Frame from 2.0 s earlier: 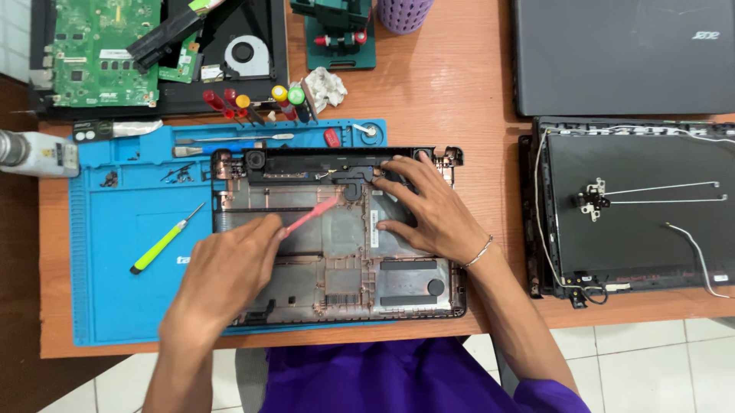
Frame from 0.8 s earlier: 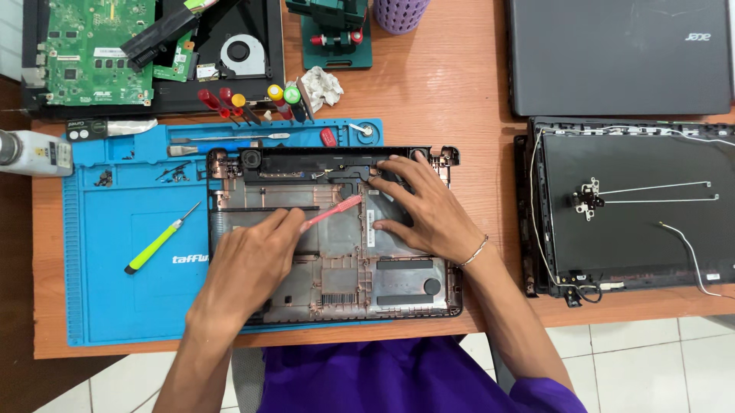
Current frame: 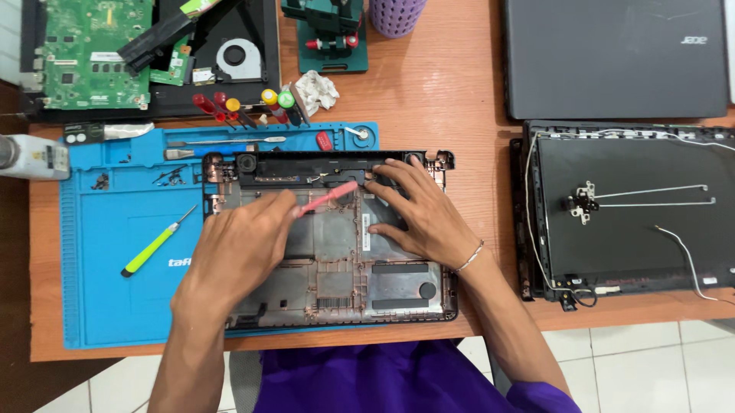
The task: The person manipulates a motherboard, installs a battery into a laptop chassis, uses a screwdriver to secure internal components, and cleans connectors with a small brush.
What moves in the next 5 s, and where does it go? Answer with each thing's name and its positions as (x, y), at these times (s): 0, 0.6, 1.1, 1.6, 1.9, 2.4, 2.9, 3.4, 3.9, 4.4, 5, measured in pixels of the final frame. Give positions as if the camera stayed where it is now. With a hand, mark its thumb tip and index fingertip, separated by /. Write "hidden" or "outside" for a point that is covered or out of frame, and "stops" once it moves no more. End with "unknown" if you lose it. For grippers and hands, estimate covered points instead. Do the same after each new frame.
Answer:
pink toothbrush: (323, 201) (327, 192) (332, 184) (345, 194) (342, 192) (343, 193) (341, 195) (336, 187) (346, 178) (349, 176) (348, 164)
left hand: (293, 214)/(285, 215) (296, 204)/(289, 205) (298, 200)/(296, 194) (311, 201)/(313, 195) (310, 197)/(306, 195) (316, 201)/(308, 199) (311, 202)/(306, 200) (304, 196)/(295, 198) (306, 187)/(314, 176) (311, 183)/(321, 163) (312, 166)/(312, 160)
right hand: (370, 233)/(367, 183) (374, 228)/(373, 189) (386, 216)/(388, 190) (402, 204)/(395, 188) (404, 203)/(396, 188) (404, 204)/(395, 189) (401, 203)/(394, 188) (400, 201)/(395, 188) (400, 204)/(395, 183) stops

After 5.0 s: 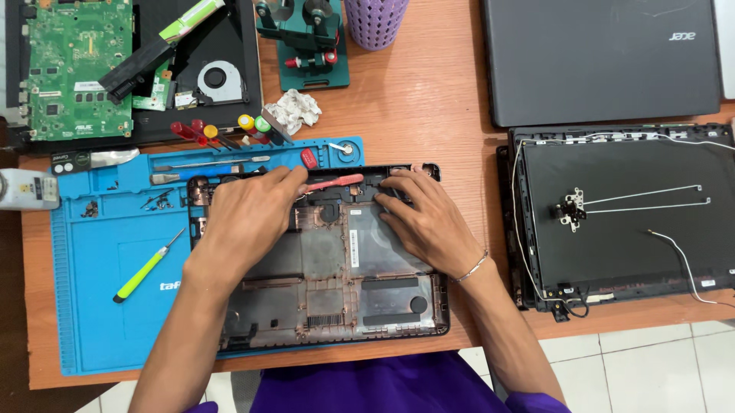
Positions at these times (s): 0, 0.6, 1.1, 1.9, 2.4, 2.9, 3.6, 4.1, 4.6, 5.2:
pink toothbrush: (328, 184) (319, 181) (333, 177) (339, 178) (337, 169) (338, 159) (355, 171) (346, 180) stops
left hand: (292, 188)/(293, 181) (282, 185)/(290, 172) (305, 185)/(301, 179) (297, 183)/(307, 172) (291, 177)/(299, 173) (307, 170)/(302, 172) (313, 178)/(315, 176) (309, 192)/(310, 185) (310, 189)/(314, 176) (309, 190)/(313, 179)
right hand: (384, 217)/(378, 196) (395, 209)/(389, 198) (397, 187)/(405, 151) stops

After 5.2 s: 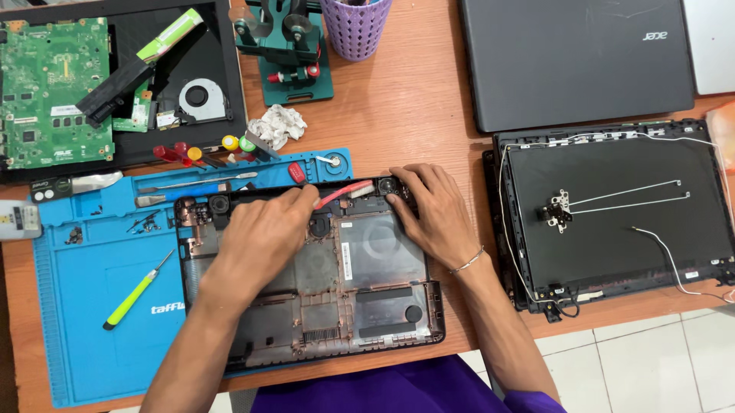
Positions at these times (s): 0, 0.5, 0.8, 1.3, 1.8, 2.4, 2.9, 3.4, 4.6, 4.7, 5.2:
pink toothbrush: (340, 193) (340, 196) (332, 190) (322, 193) (293, 203) (291, 209) (274, 214) (226, 217) (262, 209) (270, 214) (242, 215)
left hand: (302, 211)/(305, 199) (303, 212)/(309, 198) (295, 202)/(296, 195) (290, 202)/(293, 193) (262, 211)/(259, 210) (249, 225)/(257, 213) (242, 224)/(239, 222) (192, 234)/(190, 228) (232, 221)/(227, 221) (235, 223)/(230, 222) (205, 232)/(205, 229)
right hand: (391, 197)/(395, 170) (392, 198)/(396, 171) (392, 199)/(396, 172) (391, 199)/(395, 172) (392, 200)/(394, 171) (381, 204)/(376, 181) (368, 211)/(362, 184) (352, 205)/(338, 181) stops

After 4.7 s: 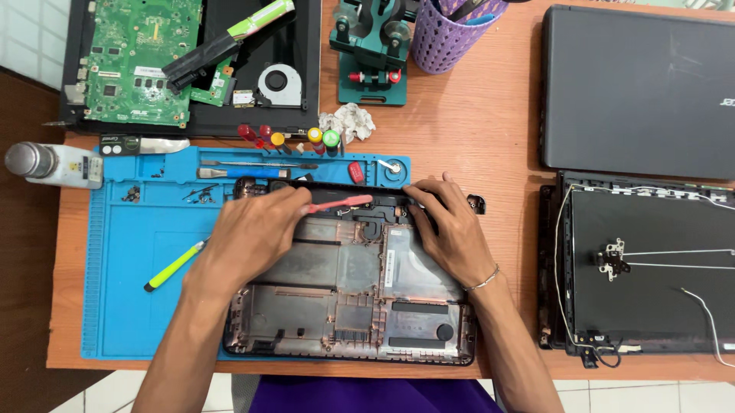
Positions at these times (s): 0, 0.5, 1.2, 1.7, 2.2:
pink toothbrush: (336, 204) (309, 200) (288, 226) (278, 215) (280, 217)
left hand: (302, 206)/(298, 204) (272, 210)/(271, 206) (259, 252)/(255, 248) (266, 260)/(262, 255) (277, 256)/(270, 257)

